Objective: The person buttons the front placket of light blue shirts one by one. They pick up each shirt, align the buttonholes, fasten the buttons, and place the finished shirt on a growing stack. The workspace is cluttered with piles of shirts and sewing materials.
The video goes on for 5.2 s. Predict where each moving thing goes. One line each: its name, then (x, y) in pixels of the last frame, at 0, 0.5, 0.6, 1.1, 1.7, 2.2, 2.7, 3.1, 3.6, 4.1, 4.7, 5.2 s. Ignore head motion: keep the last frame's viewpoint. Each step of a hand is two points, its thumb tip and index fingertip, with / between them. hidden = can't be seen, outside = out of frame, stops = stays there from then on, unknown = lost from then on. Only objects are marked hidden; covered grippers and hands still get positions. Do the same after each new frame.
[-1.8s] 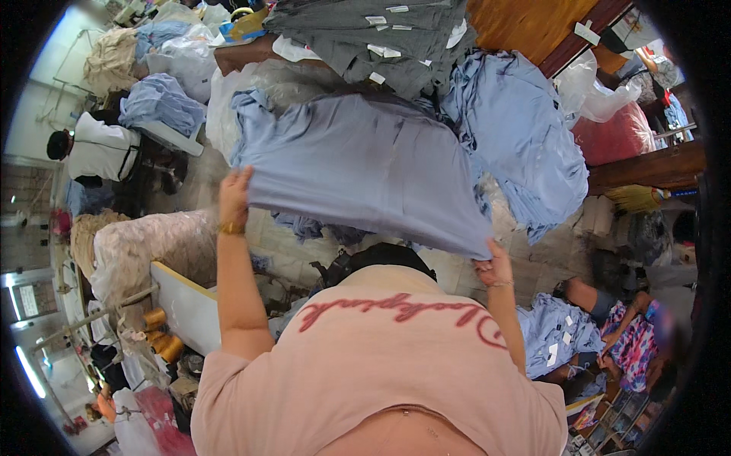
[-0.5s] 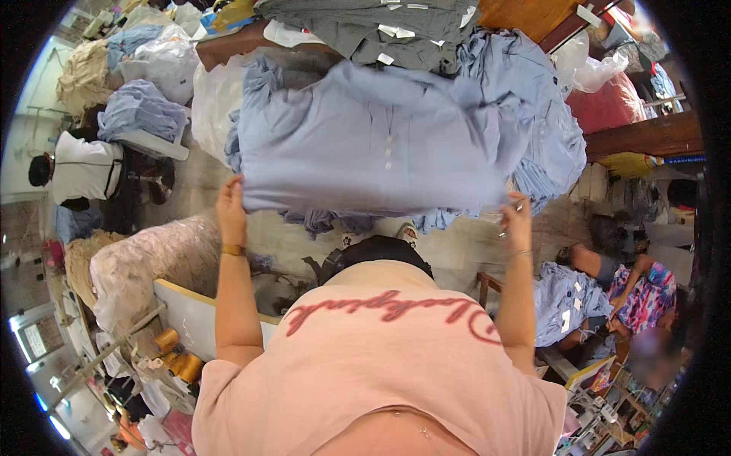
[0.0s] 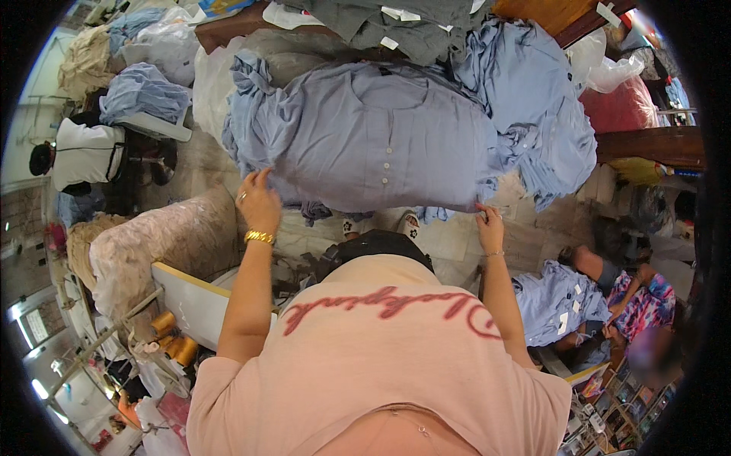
small dark thread snips: hidden (459, 200) (445, 197) (390, 174) (421, 140) (427, 145) (422, 156) (412, 150) (400, 143) (392, 139) stops
left hand: (270, 188)/(269, 171) (376, 174)/(373, 171) (374, 176)/(371, 173) (378, 171)/(374, 171) (241, 189)/(220, 174) (408, 158)/(403, 150) (377, 141)/(383, 138) (386, 147)/(385, 144) (383, 134)/(382, 139) stops
right hand: (479, 216)/(481, 206) (448, 208)/(453, 196) (437, 205)/(442, 190) (393, 179)/(399, 172) (416, 142)/(418, 134) (417, 147)/(421, 146) (410, 158)/(414, 158) (390, 133)/(394, 137) (400, 151)/(404, 147) (394, 146)/(401, 145) stops

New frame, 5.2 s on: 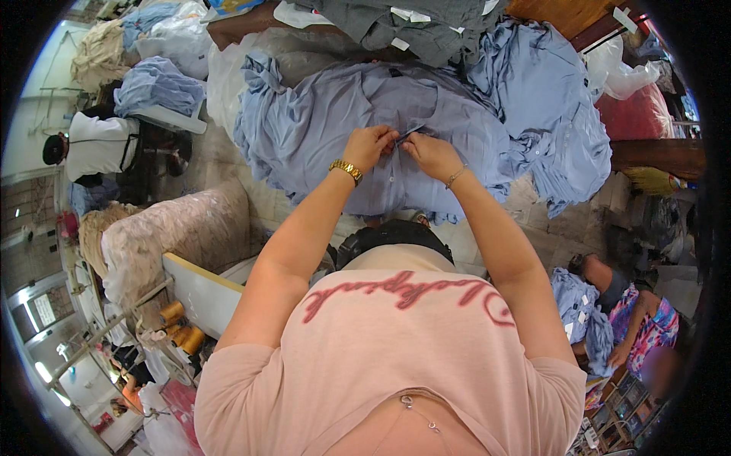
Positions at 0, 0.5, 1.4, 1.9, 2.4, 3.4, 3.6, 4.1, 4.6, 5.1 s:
small dark thread snips: (403, 139) (424, 154) (424, 141) (424, 135) (410, 150) (423, 143) (422, 147) (425, 140) (419, 135) (407, 126)
left hand: (394, 134)/(395, 137) (297, 125)/(307, 133) (402, 175)/(399, 158) (389, 158)/(385, 150) (387, 151)/(385, 152) (395, 143)/(391, 139) (397, 141)/(394, 141) (371, 118)/(375, 122) (390, 119)/(401, 103) (385, 104)/(383, 102)
right hand: (406, 147)/(412, 144) (418, 160)/(417, 146) (404, 146)/(403, 133) (416, 136)/(418, 136) (409, 155)/(412, 141) (413, 140)/(417, 138) (413, 140)/(413, 138) (417, 141)/(422, 139) (409, 138)/(414, 139) (406, 128)/(405, 117)

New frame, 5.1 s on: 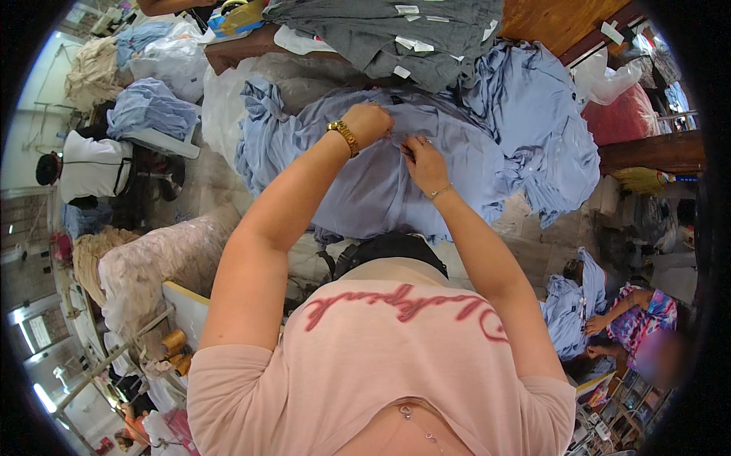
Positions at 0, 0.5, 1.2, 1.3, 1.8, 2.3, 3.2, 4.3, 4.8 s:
light blue buttoned shirt: (383, 160) (380, 162) (379, 160) (380, 160) (375, 159) (393, 164) (401, 167) (394, 171) (391, 167)
small dark thread snips: (408, 152) (412, 144) (399, 137) (401, 138) (435, 133) (454, 141) (449, 141) (446, 167) (425, 129)
left hand: (387, 131)/(384, 129) (392, 152)/(393, 149) (389, 128)/(388, 127) (391, 128)/(389, 126) (300, 77)/(293, 73) (426, 138)/(430, 128) (410, 135)/(410, 130) (387, 159)/(390, 161) (371, 113)/(374, 108)
right hand: (407, 153)/(406, 143) (409, 146)/(403, 137) (399, 143)/(400, 139) (400, 142)/(401, 138) (426, 131)/(427, 128) (448, 144)/(446, 137) (437, 148)/(436, 144) (440, 168)/(442, 164) (426, 128)/(424, 120)

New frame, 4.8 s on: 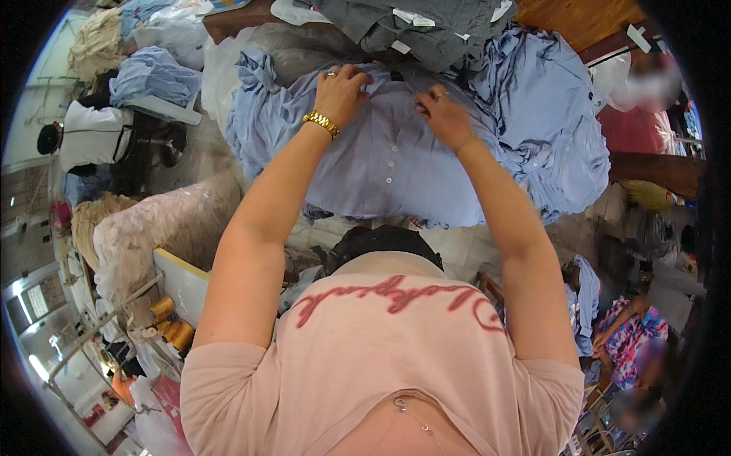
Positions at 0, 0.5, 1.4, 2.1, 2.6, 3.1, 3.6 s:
light blue buttoned shirt: (383, 146) (383, 146) (385, 139) (379, 136) (391, 145) (536, 207) (600, 236)
left hand: (364, 88)/(368, 83) (377, 145)/(388, 124) (290, 70)/(291, 60) (266, 152)/(254, 143) (257, 144)/(260, 146) (229, 114)/(244, 104) (513, 45)/(492, 22)
right hand: (424, 107)/(422, 100) (414, 150)/(411, 133) (487, 117)/(492, 108) (479, 204)/(482, 203) (479, 208)/(478, 212) (610, 286)/(606, 283) (656, 260)/(653, 259)

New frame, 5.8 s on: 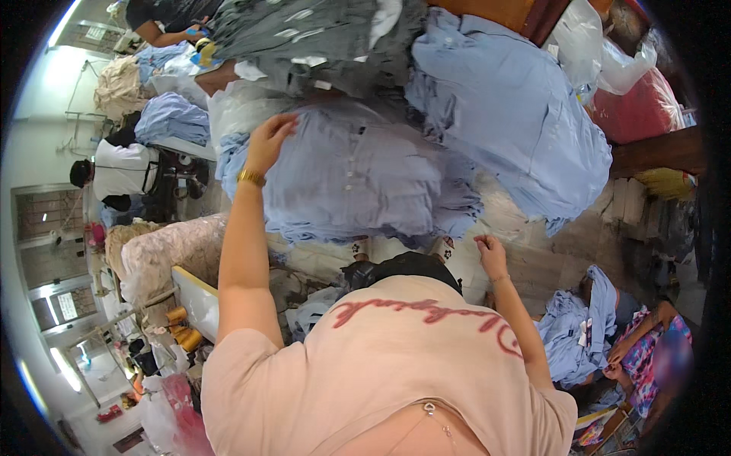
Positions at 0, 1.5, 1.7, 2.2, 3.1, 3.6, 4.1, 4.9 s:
light blue buttoned shirt: (352, 171) (306, 186) (277, 204) (230, 149) (280, 213) (183, 255) (202, 230) (220, 149)
left hand: (295, 124)/(301, 120) (245, 182)/(257, 178) (208, 169)/(214, 162) (78, 130)/(88, 107) (210, 155)/(214, 157) (124, 172)/(133, 165) (93, 175)/(98, 166) (140, 144)/(140, 140)
right hand: (482, 239)/(479, 235) (426, 237)/(419, 242) (445, 228)/(441, 236) (577, 164)/(560, 154) (442, 199)/(435, 208) (432, 230)/(437, 239) (639, 315)/(619, 295) (528, 164)/(531, 164)

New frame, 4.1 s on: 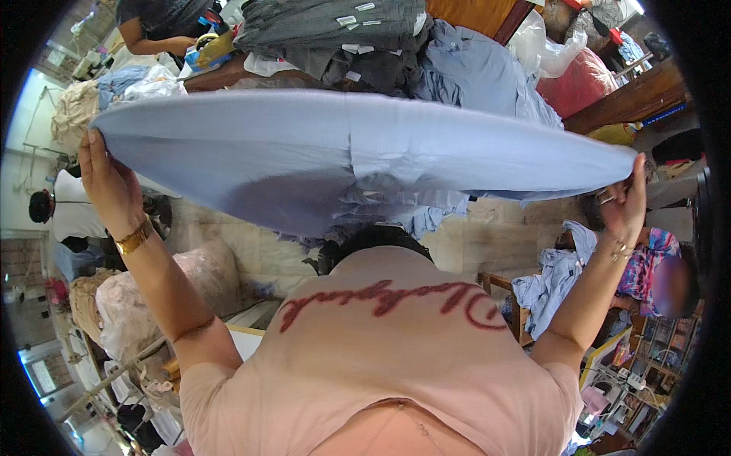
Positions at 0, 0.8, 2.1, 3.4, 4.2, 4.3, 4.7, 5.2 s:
light blue buttoned shirt: (354, 148) (344, 80) (348, 162) stops
small dark thread snips: hidden hidden (363, 175) (369, 163) (374, 166) (374, 161) (370, 150) (376, 149)
left hand: (92, 131)/(99, 121) (152, 113)/(145, 116) (347, 170)/(346, 167) (356, 155)/(350, 157) (349, 138)/(357, 136) (347, 138)/(352, 137) (350, 136)/(351, 135) (354, 141)/(355, 136)
right hand: (635, 154)/(622, 153) (539, 115)/(538, 116) (365, 180)/(370, 174) (363, 166)/(371, 165) (365, 172)/(369, 162) (366, 167)/(372, 159) (367, 152)/(375, 150) (369, 151)/(378, 150)

